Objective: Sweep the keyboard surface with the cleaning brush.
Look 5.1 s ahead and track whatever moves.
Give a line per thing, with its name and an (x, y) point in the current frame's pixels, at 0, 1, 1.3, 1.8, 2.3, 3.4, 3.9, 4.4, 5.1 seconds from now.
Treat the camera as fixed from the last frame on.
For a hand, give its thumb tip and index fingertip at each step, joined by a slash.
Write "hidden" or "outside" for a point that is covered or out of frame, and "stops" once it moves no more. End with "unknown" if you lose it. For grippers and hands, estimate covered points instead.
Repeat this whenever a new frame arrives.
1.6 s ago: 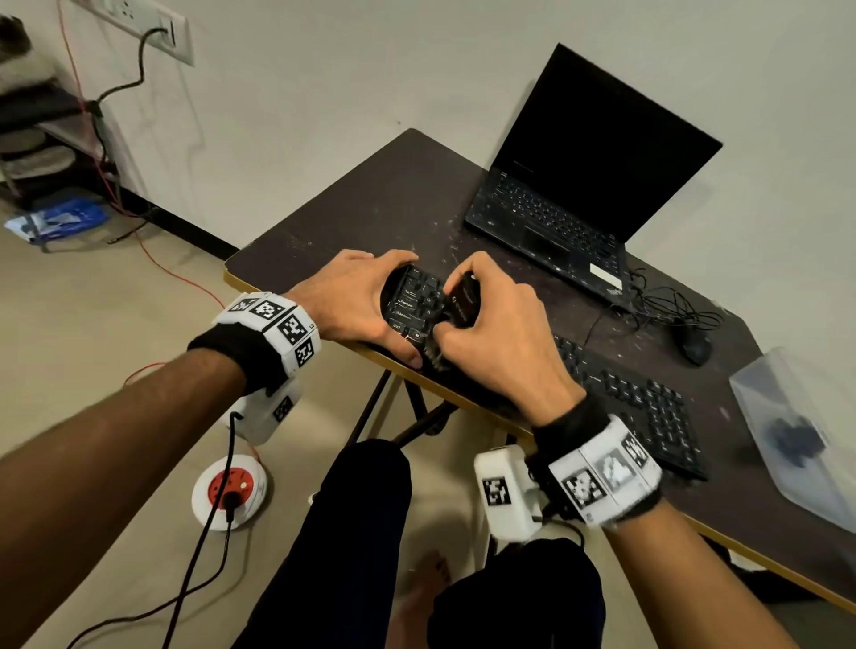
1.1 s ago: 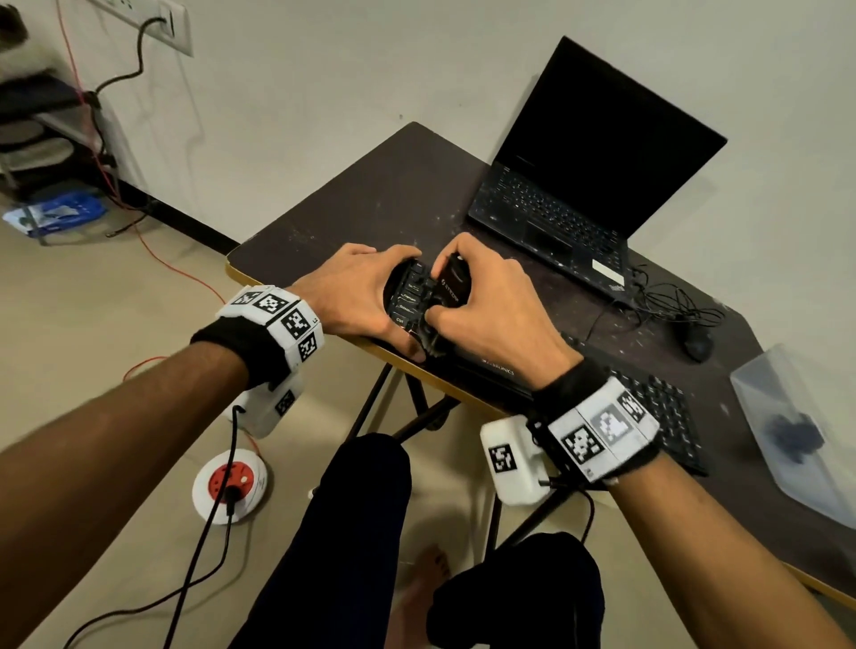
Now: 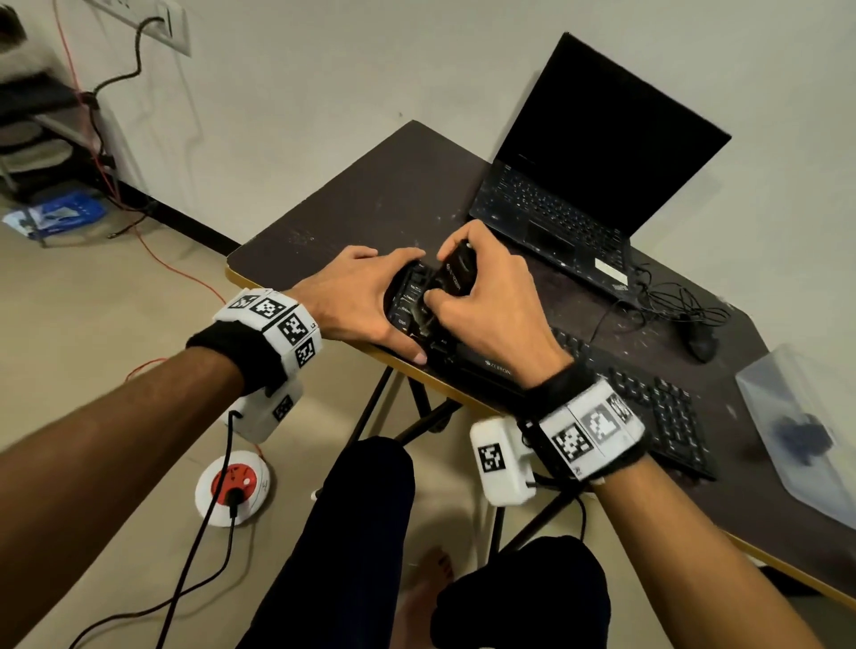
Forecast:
black cleaning brush: (455, 273) (463, 309) (452, 307) (437, 286) (417, 267) (423, 241) (409, 261) (452, 293) (444, 255)
left hand: (426, 355)/(426, 257) (401, 351)/(422, 252) (404, 350)/(424, 259) (401, 350)/(425, 266) (402, 355)/(413, 279) (403, 353)/(413, 268) (405, 357)/(416, 281) (408, 356)/(421, 258) (411, 356)/(422, 259)
right hand: (436, 293)/(443, 257) (443, 338)/(436, 296) (434, 328)/(429, 287) (421, 311)/(421, 271) (408, 294)/(401, 256) (401, 256)/(409, 224) (392, 283)/(392, 257) (436, 315)/(432, 274) (425, 281)/(427, 246)

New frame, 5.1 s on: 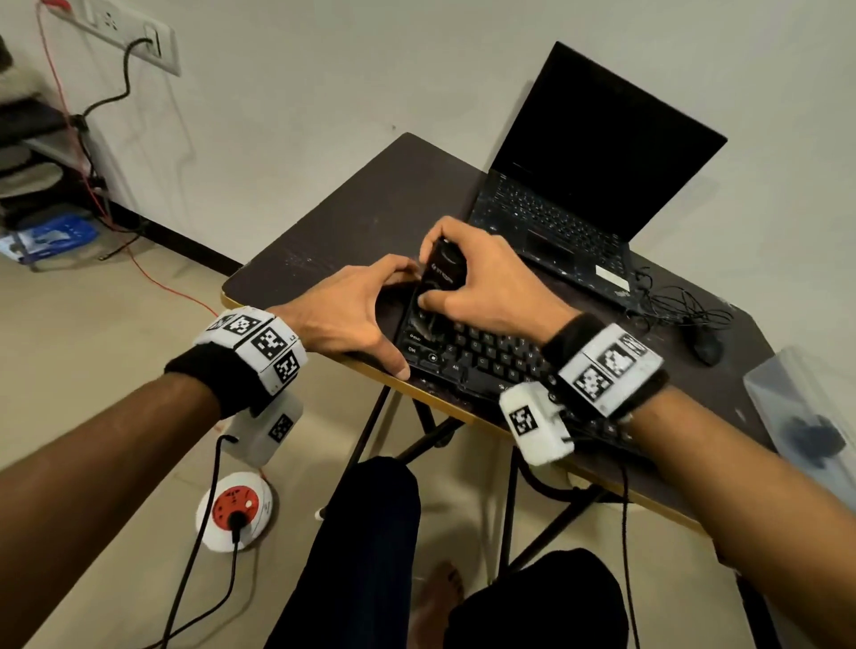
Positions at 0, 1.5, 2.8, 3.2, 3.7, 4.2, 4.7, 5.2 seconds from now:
black cleaning brush: (443, 272) (461, 305) (528, 296) (435, 243) (654, 336) (418, 258) (641, 352) (501, 302)
right hand: (425, 300)/(425, 263) (446, 332)/(447, 295) (510, 309)/(518, 277) (413, 270)/(419, 235) (636, 350)/(645, 321) (405, 284)/(405, 251) (608, 373)/(621, 340) (489, 330)/(484, 294)

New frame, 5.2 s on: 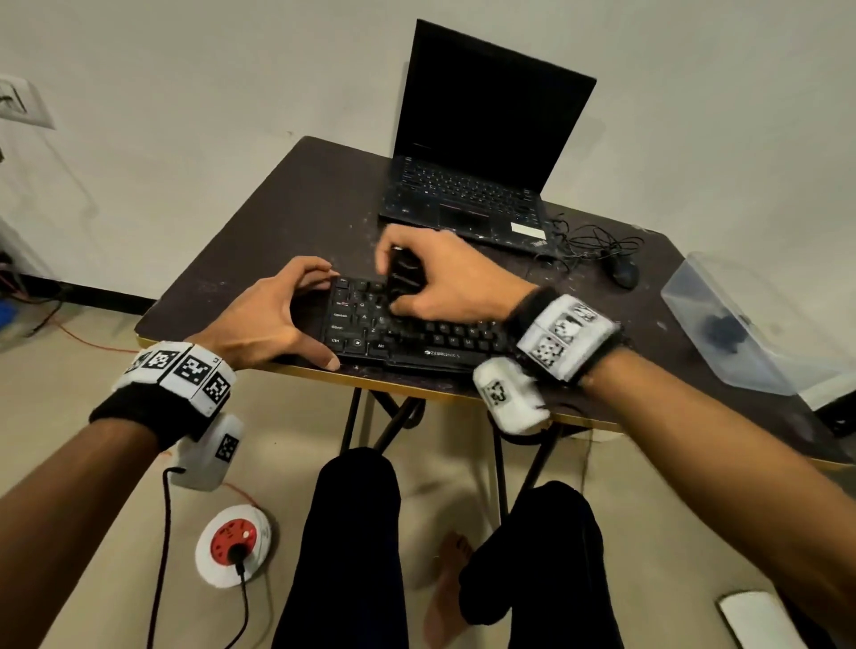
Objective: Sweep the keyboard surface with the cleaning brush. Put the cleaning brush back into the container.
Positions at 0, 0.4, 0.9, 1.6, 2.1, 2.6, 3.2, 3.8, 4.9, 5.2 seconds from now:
black cleaning brush: (405, 277) (529, 302) (441, 317) (545, 331) (692, 345) (667, 319) (650, 292) (681, 320) (717, 361) (717, 361)
left hand: (339, 370)/(336, 271) (341, 370)/(339, 267) (339, 378)/(344, 278) (534, 402)/(514, 293) (538, 386)/(497, 301) (538, 386)/(497, 303) (541, 383)/(500, 303) (547, 387)/(503, 306) (546, 389)/(498, 305) (539, 383)/(499, 304)
right hand: (401, 305)/(388, 273) (505, 326)/(513, 291) (430, 342)/(423, 304) (527, 353)/(530, 316) (657, 351)/(675, 326) (647, 331)/(654, 303) (635, 305)/(637, 279) (649, 319)/(669, 304) (706, 337)/(700, 318) (747, 314)/(737, 315)

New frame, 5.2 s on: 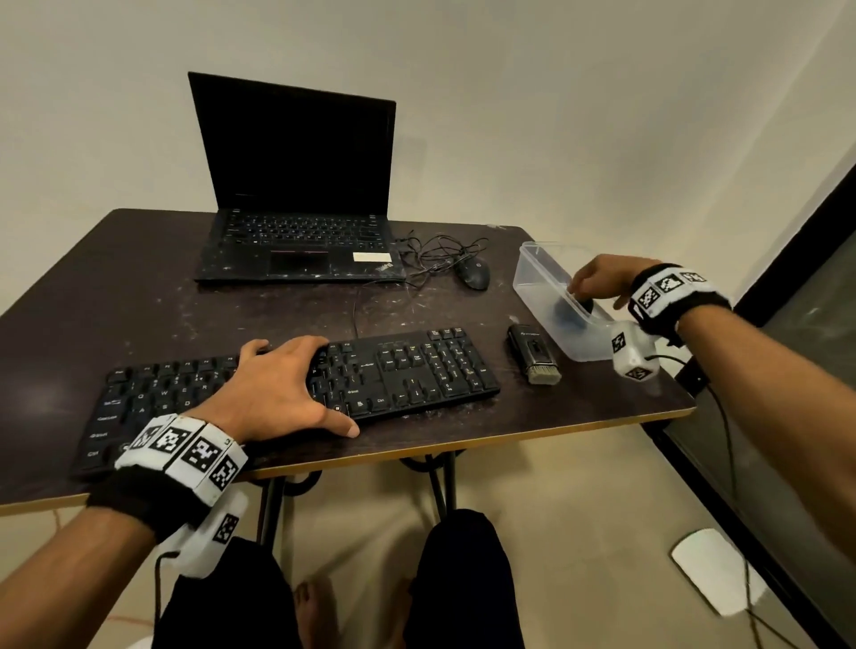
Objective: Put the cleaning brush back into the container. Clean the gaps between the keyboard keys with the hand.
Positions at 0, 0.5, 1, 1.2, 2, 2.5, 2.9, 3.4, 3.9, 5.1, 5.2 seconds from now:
small black cloth: (575, 306) (585, 281) (484, 352) (486, 371) (462, 387) (458, 403) (434, 349) (461, 363) (468, 390) (439, 380) (418, 367)
left hand: (361, 427)/(332, 345) (364, 427)/(331, 342) (362, 432)/(330, 346) (385, 435)/(339, 337) (416, 414)/(350, 353) (416, 412)/(351, 351) (415, 415)/(352, 353) (412, 413)/(347, 351) (415, 414)/(358, 346) (413, 418)/(350, 357) (412, 418)/(350, 359)
right hand: (579, 290)/(575, 292) (583, 274)/(597, 278) (492, 338)/(476, 318) (474, 379)/(465, 354) (461, 399)/(459, 371) (430, 401)/(467, 359) (401, 343)/(438, 320) (455, 341)/(447, 334) (469, 377)/(462, 373) (437, 356)/(427, 358) (408, 340)/(407, 341)

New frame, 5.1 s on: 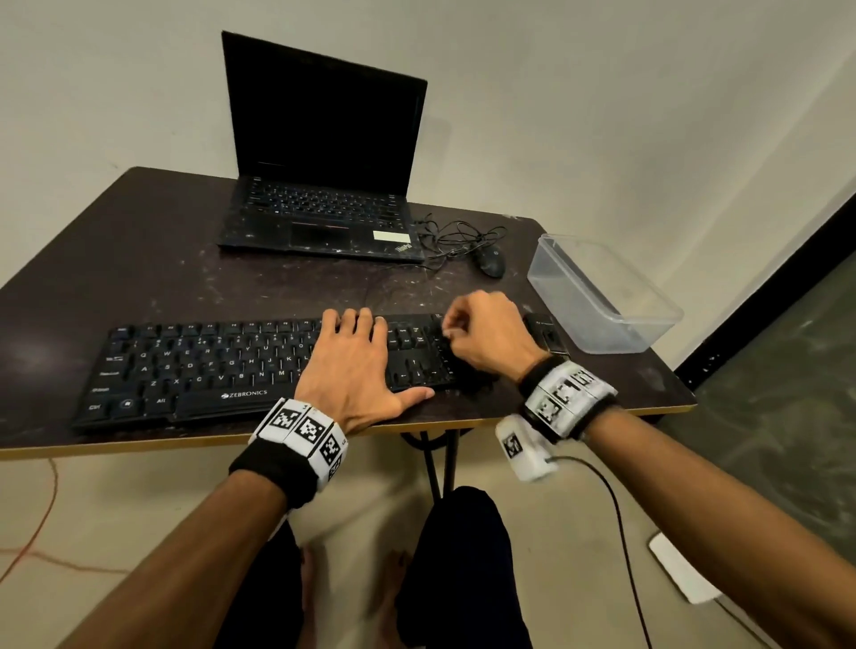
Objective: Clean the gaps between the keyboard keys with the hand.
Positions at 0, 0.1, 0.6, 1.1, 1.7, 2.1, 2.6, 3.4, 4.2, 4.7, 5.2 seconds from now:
small black cloth: (459, 359) (439, 345) (449, 372) (497, 379) (474, 353) (468, 334) (425, 336) (383, 326) (436, 342) (404, 349) (400, 374)
left hand: (431, 393)/(370, 332) (431, 393)/(369, 333) (432, 395)/(371, 331) (432, 393)/(371, 325) (431, 394)/(371, 326) (431, 393)/(371, 327) (432, 389)/(370, 306) (384, 394)/(320, 326) (383, 392)/(320, 322) (385, 393)/(322, 324) (386, 395)/(324, 328)
right hand: (455, 336)/(446, 338) (428, 319)/(426, 320) (438, 350)/(436, 352) (485, 349)/(489, 356) (451, 329)/(457, 334) (453, 304)/(457, 311) (406, 313)/(411, 315) (364, 313)/(366, 308) (413, 318)/(417, 317) (384, 331)/(396, 323) (389, 351)/(383, 342)

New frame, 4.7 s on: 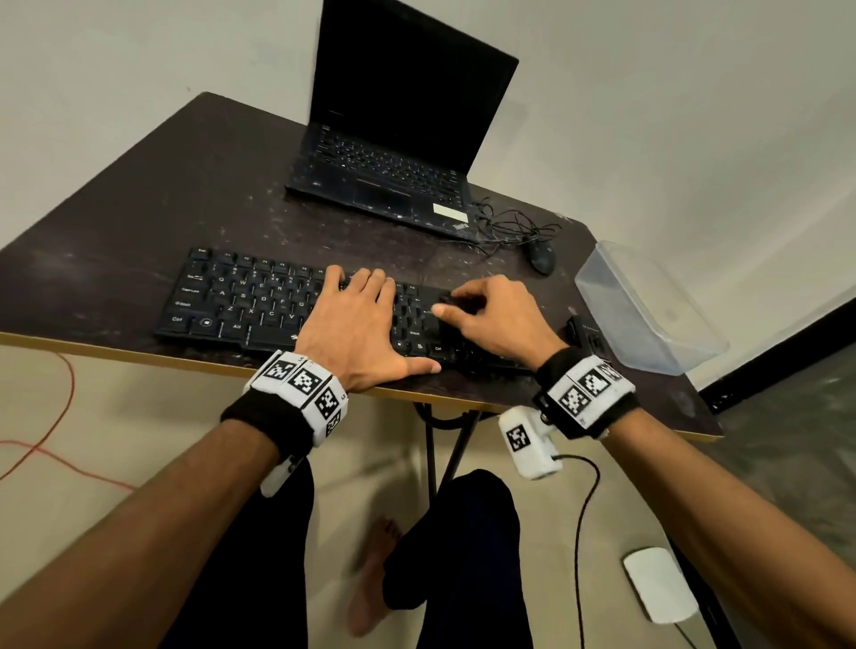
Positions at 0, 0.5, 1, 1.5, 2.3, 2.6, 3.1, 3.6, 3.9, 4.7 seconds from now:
small black cloth: (456, 328) (450, 351) (482, 360) (490, 364) (453, 356) (443, 357) (431, 354) (419, 343) (456, 346) (415, 342)
left hand: (440, 366)/(381, 287) (440, 368)/(382, 291) (441, 365)/(382, 286) (442, 363)/(380, 283) (439, 363)/(380, 286) (433, 357)/(378, 284) (420, 354)/(369, 274) (344, 358)/(290, 275) (345, 357)/(292, 272) (347, 356)/(297, 270)
right hand: (442, 306)/(452, 301) (445, 326)/(439, 317) (489, 341)/(485, 333) (496, 347)/(495, 341) (453, 335)/(453, 330) (443, 336)/(443, 331) (422, 334)/(430, 332) (408, 327)/(411, 321) (456, 330)/(458, 322) (410, 329)/(411, 322)

